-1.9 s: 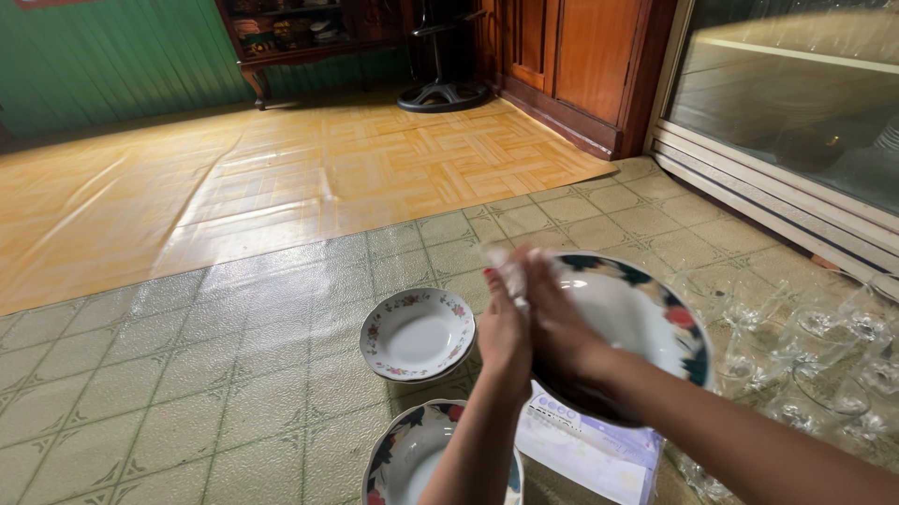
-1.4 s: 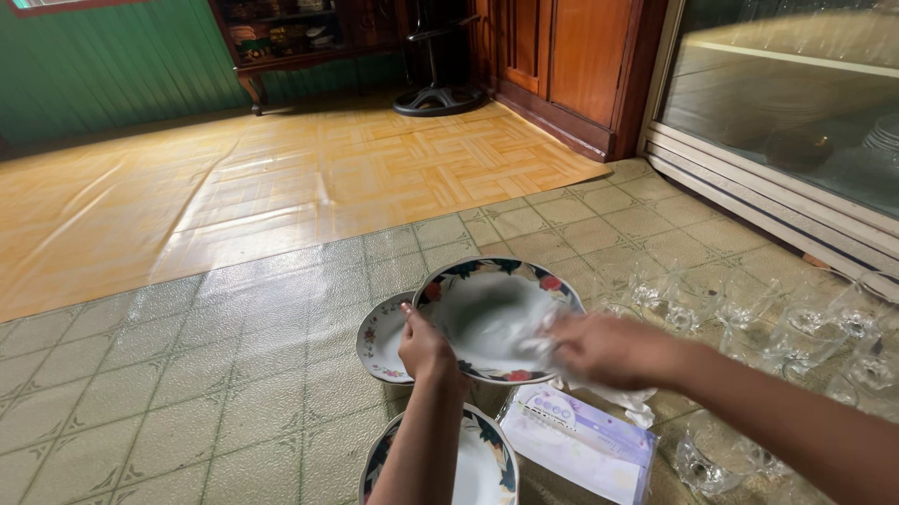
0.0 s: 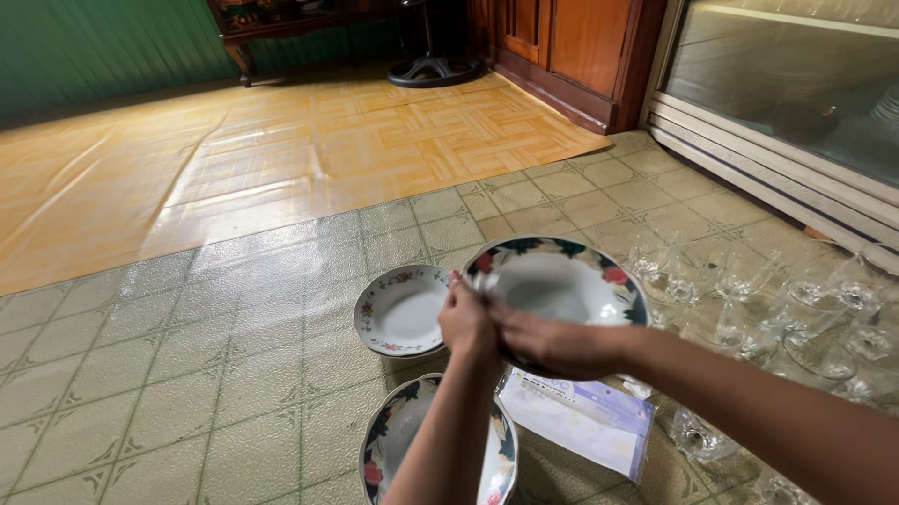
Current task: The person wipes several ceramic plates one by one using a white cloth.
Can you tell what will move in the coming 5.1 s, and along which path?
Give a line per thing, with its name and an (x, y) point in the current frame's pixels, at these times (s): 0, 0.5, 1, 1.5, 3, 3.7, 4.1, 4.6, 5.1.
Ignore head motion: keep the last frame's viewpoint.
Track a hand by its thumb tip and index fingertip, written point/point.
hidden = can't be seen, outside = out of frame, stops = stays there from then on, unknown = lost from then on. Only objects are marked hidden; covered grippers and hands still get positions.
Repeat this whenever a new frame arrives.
white deep plate with dark floral rim: (553, 306) (540, 279) (538, 265) (520, 307) (506, 297) (515, 286) (529, 315) (539, 310) (550, 324)
white wiping cloth: (486, 288) (561, 254) (582, 255) (599, 256) (472, 276) (567, 255) (519, 249) (525, 246) (483, 241)
left hand: (451, 273)/(479, 282) (437, 232)/(464, 242) (446, 258)/(468, 269) (429, 258)/(459, 283) (415, 265)/(452, 281) (414, 287)/(447, 289) (434, 276)/(467, 284) (445, 257)/(478, 270) (450, 251)/(492, 267)
right hand: (499, 309)/(478, 321) (533, 283)/(523, 268) (587, 201)/(571, 213) (607, 235)/(602, 240) (512, 355)/(480, 320) (576, 251)/(566, 251) (523, 263)/(509, 267) (533, 253)/(534, 232) (491, 264)/(476, 259)

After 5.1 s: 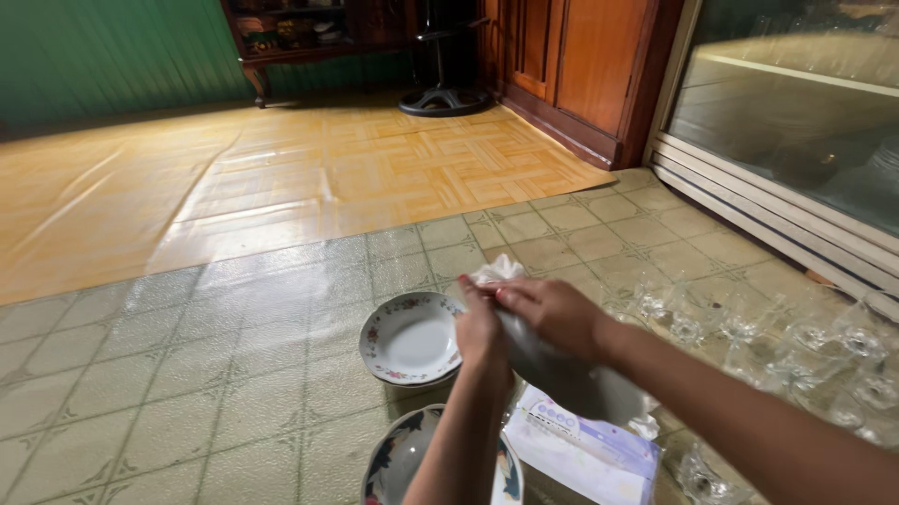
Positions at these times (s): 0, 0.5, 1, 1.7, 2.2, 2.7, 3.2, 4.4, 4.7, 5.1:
white deep plate with dark floral rim: (562, 358) (544, 318) (477, 278) (518, 302) (582, 352) (545, 317) (480, 296) (521, 329) (517, 252) (480, 264)
white wiping cloth: (497, 272) (559, 269) (561, 287) (489, 263) (556, 260) (589, 260) (510, 266) (554, 282) (576, 281) (544, 298)
left hand: (463, 281)/(503, 297) (456, 261)/(486, 276) (397, 278)/(427, 275) (412, 266)/(477, 286) (519, 262)/(533, 291) (468, 250)/(499, 271) (411, 285)/(444, 286) (491, 262)/(487, 274) (531, 279)/(512, 277) (415, 278)/(422, 274)
right hand: (505, 296)/(489, 290) (556, 258)/(546, 261) (560, 278)/(552, 280) (500, 314)/(471, 287) (566, 242)/(538, 259) (599, 262)/(581, 259) (513, 338)/(495, 288) (533, 254)/(523, 282) (541, 207)/(531, 270) (527, 259)/(522, 267)

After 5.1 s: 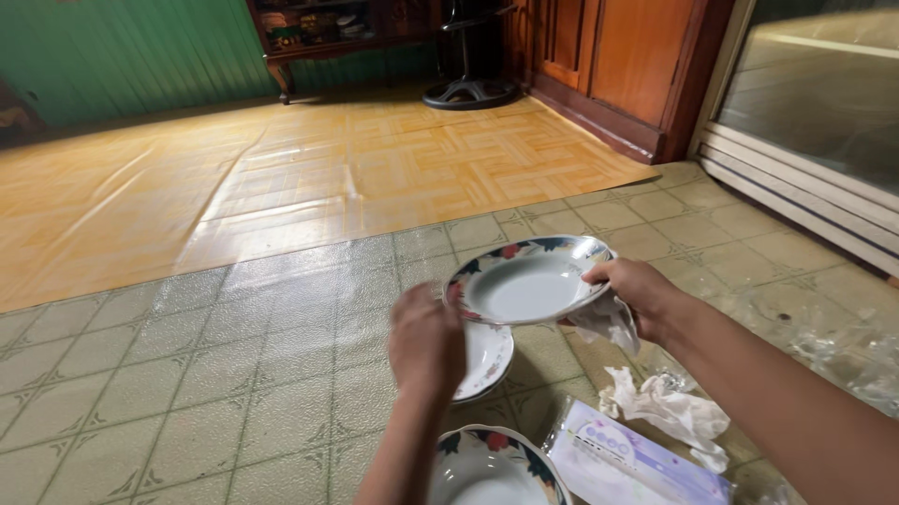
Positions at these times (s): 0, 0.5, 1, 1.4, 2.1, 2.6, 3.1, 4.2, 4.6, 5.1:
white deep plate with dark floral rim: (531, 279) (464, 310) (455, 333) (455, 337) (456, 339) (452, 337) (450, 344) stops
white deep plate with dark floral rim: (494, 481) (494, 481) (494, 481) (494, 481) (494, 481) (494, 481) (494, 481) outside outside (498, 432)
white wiping cloth: (607, 320) (539, 352) (531, 370) (534, 373) (537, 378) (538, 371) (529, 378) (552, 495) (562, 498) (580, 442)
left hand: (457, 297)/(464, 290) (401, 318)/(419, 350) (402, 342)/(405, 373) (406, 348)/(402, 377) (408, 349)/(408, 380) (406, 350)/(403, 377) (419, 378)/(404, 392) outside outside (408, 418)/(409, 412)
right hand: (587, 274)/(578, 282) (503, 313)/(516, 331) (490, 339)/(519, 352) (490, 342)/(521, 353) (490, 346)/(523, 358) (511, 324)/(535, 353) (534, 354)/(541, 327) (557, 492)/(561, 467) (551, 486)/(561, 474) (567, 426)/(573, 417)

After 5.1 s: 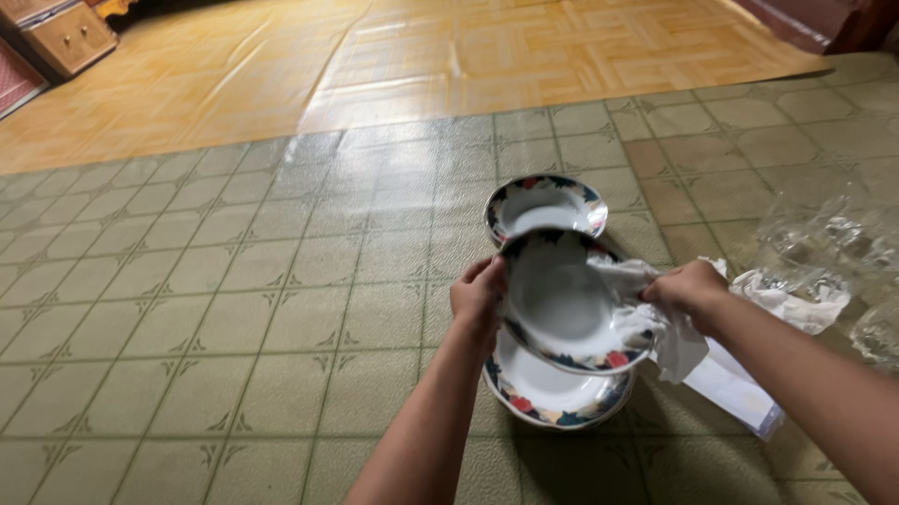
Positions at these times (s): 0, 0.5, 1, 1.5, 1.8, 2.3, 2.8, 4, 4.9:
white deep plate with dark floral rim: (576, 300) (621, 209) (697, 212) (709, 210) (776, 250) (684, 227) (720, 240) (651, 250) (658, 202)
white wiping cloth: (657, 314) (744, 140) (679, 206) (726, 192) (758, 151) (752, 176) (668, 204) (835, 207) (685, 189)
left hand: (504, 257)/(503, 257) (534, 176)/(536, 169) (614, 165)/(615, 159) (625, 155)/(625, 146) (673, 169)/(682, 166) (604, 170)/(616, 168) (623, 176)/(638, 172) (585, 166)/(614, 191) (575, 172)/(612, 164)
right hand: (648, 298)/(656, 293) (771, 126)/(786, 127) (697, 216)/(677, 222) (760, 241)/(735, 218) (721, 189)/(761, 132) (760, 233)/(744, 206) (664, 281)/(662, 214) (830, 184)/(835, 186) (741, 241)/(710, 198)

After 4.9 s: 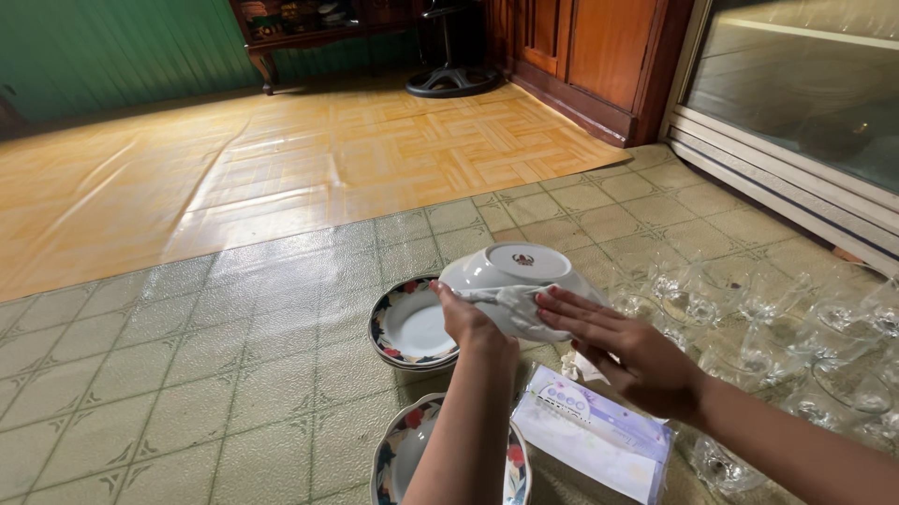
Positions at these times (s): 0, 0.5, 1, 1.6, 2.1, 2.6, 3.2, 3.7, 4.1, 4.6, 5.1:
white deep plate with dark floral rim: (523, 290) (556, 311) (557, 319) (518, 310) (582, 334) (560, 319) (512, 307) (562, 330) (544, 326) (543, 322) (569, 328)
white wiping cloth: (517, 306) (520, 280) (553, 258) (606, 282) (524, 256) (603, 280) (520, 289) (618, 289) (533, 275) (547, 259) (540, 247)
left hand: (436, 286)/(470, 271) (497, 259)/(528, 285) (458, 258)/(511, 273) (430, 267)/(468, 269) (484, 269)/(527, 278) (475, 259)/(503, 276) (438, 294)/(478, 299) (486, 267)/(517, 281) (467, 268)/(496, 285) (469, 261)/(503, 285) (487, 259)/(514, 280)
right hand: (570, 346)/(536, 312) (534, 304)/(518, 271) (602, 291)/(571, 267) (637, 300)/(612, 287) (531, 301)/(502, 273) (608, 283)/(581, 267) (546, 328)/(492, 294) (624, 276)/(614, 270) (568, 286)/(558, 280) (558, 285)/(549, 292) (576, 270)/(568, 282)

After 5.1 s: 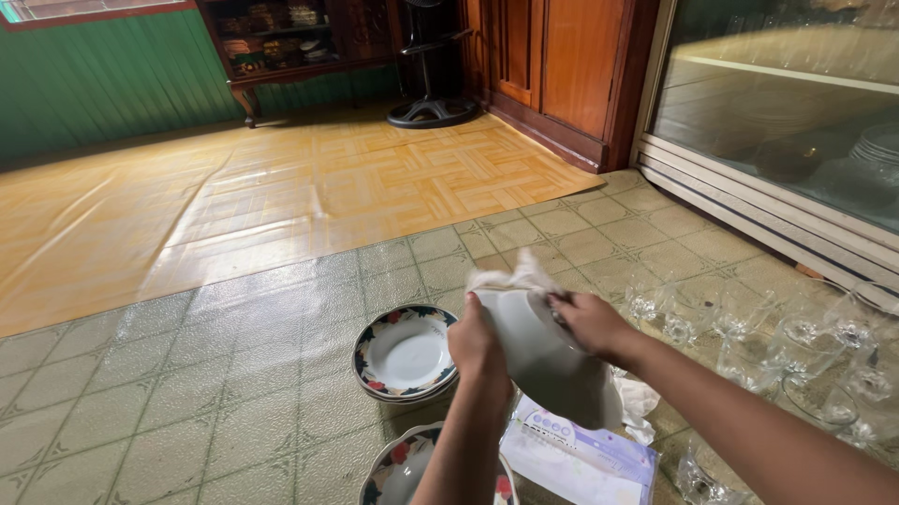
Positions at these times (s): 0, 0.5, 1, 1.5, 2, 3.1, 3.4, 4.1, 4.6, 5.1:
white deep plate with dark floral rim: (548, 356) (552, 353) (545, 371) (513, 329) (511, 334) (521, 350) (513, 344) (532, 347) (520, 331) (502, 337)
white wiping cloth: (517, 278) (554, 294) (489, 290) (556, 298) (469, 313) (507, 294) (535, 316) (563, 302) (610, 341) (586, 271)
left hand: (466, 292)/(493, 311) (478, 283)/(500, 314) (439, 278)/(494, 310) (432, 298)/(458, 303) (405, 316)/(461, 330) (440, 305)/(478, 311) (424, 314)/(455, 319) (437, 295)/(485, 307) (436, 310)/(455, 315) (400, 327)/(438, 347)
right hand: (552, 299)/(546, 311) (552, 286)/(544, 304) (499, 312)/(480, 295) (573, 305)/(558, 330) (484, 351)/(466, 326) (521, 308)/(505, 294) (552, 319)/(544, 338) (548, 319)/(553, 322) (570, 310)/(568, 317) (580, 275)/(574, 278)

